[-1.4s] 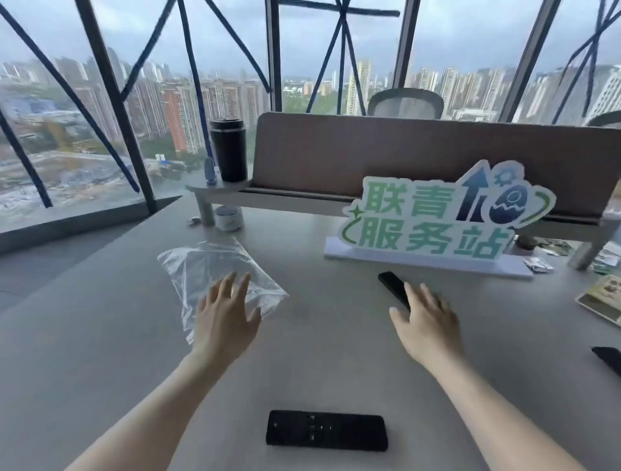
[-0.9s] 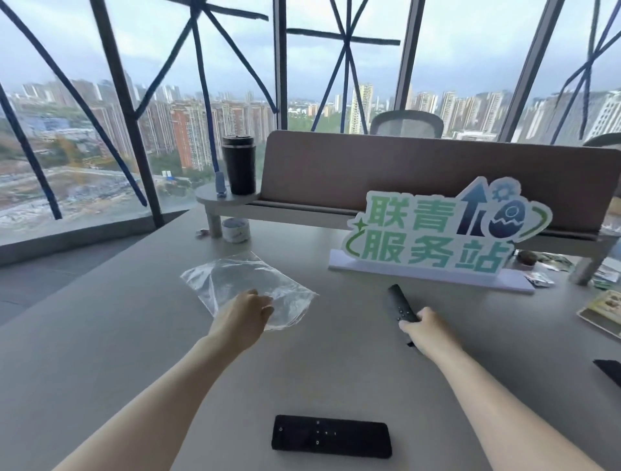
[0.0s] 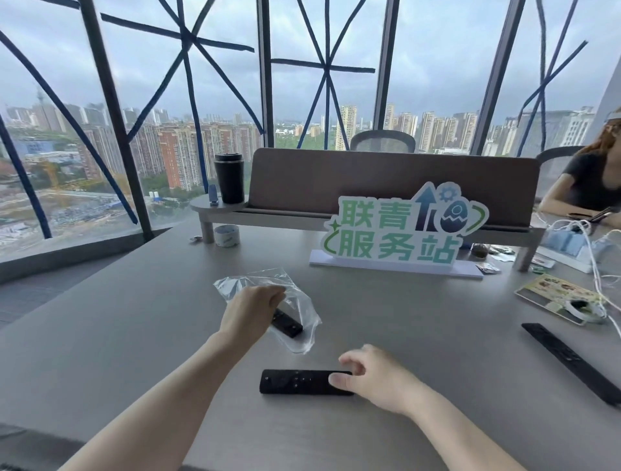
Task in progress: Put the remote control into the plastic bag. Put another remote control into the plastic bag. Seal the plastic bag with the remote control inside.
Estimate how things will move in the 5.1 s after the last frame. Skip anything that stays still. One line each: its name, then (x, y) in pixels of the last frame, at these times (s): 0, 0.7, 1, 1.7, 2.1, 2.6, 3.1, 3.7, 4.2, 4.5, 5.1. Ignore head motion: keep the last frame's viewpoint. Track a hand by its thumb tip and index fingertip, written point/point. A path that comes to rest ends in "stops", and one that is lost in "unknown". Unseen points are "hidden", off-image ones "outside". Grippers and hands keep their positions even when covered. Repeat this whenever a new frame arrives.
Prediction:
clear zip plastic bag: (275, 309) (315, 333) (337, 346) (430, 320) (427, 341) (431, 346) (417, 338) (426, 331) (462, 331) (464, 339) (469, 329)
wide black remote control: (307, 383) (398, 358) (364, 357) hidden hidden hidden hidden hidden hidden hidden hidden
long black remote control: (572, 362) (572, 362) (572, 362) (558, 360) (564, 366) (452, 346) (439, 334) (478, 384) (517, 394) (513, 391) (520, 411)
left hand: (280, 292)/(285, 294) (358, 289)/(357, 297) (380, 302)/(373, 314) (456, 261)/(442, 283) (473, 305)/(456, 322) (453, 314)/(443, 335) (375, 321)/(392, 316) (385, 239)/(387, 221) (417, 227)/(417, 229) (440, 234)/(446, 236) (454, 208)/(462, 210)
right hand: (329, 378)/(337, 368) (429, 356)/(440, 376) (426, 360)/(409, 366) (589, 375)/(603, 382) (608, 377)/(596, 400) (504, 349)/(501, 345) (495, 319)/(478, 314) (514, 232)/(507, 240) (507, 216)/(499, 215) (460, 232)/(470, 241) (481, 208)/(476, 218)

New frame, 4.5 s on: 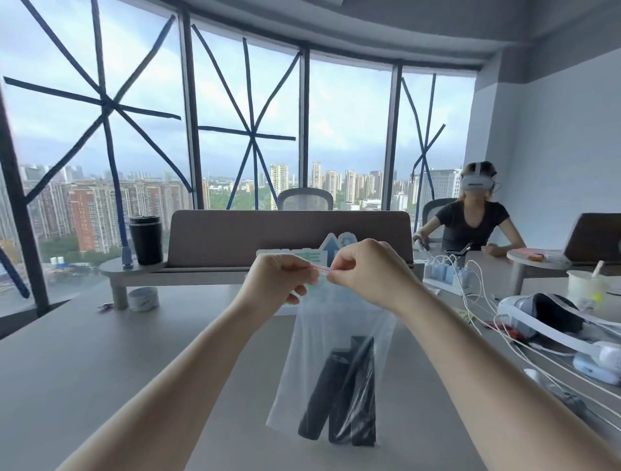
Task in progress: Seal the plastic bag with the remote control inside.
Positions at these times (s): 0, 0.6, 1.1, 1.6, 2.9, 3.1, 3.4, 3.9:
clear zip plastic bag: (332, 357) (331, 348) (323, 347) (321, 340) (262, 332) (250, 335) (234, 333) (156, 278)
long black remote control: (363, 391) (361, 403) (354, 397) (347, 391) (282, 385) (274, 394) (262, 386) (178, 297)
left hand: (313, 276)/(318, 278) (316, 256)/(321, 257) (312, 257)/(313, 263) (311, 253)/(310, 259) (227, 246)/(234, 247) (213, 248)/(220, 249) (182, 253)/(187, 252) (101, 246)/(104, 241)
right hand: (325, 274)/(332, 279) (331, 255)/(331, 262) (320, 260)/(323, 266) (319, 255)/(326, 267) (325, 281)/(330, 292) (319, 281)/(328, 295) (287, 265)/(314, 281) (190, 236)/(195, 250)

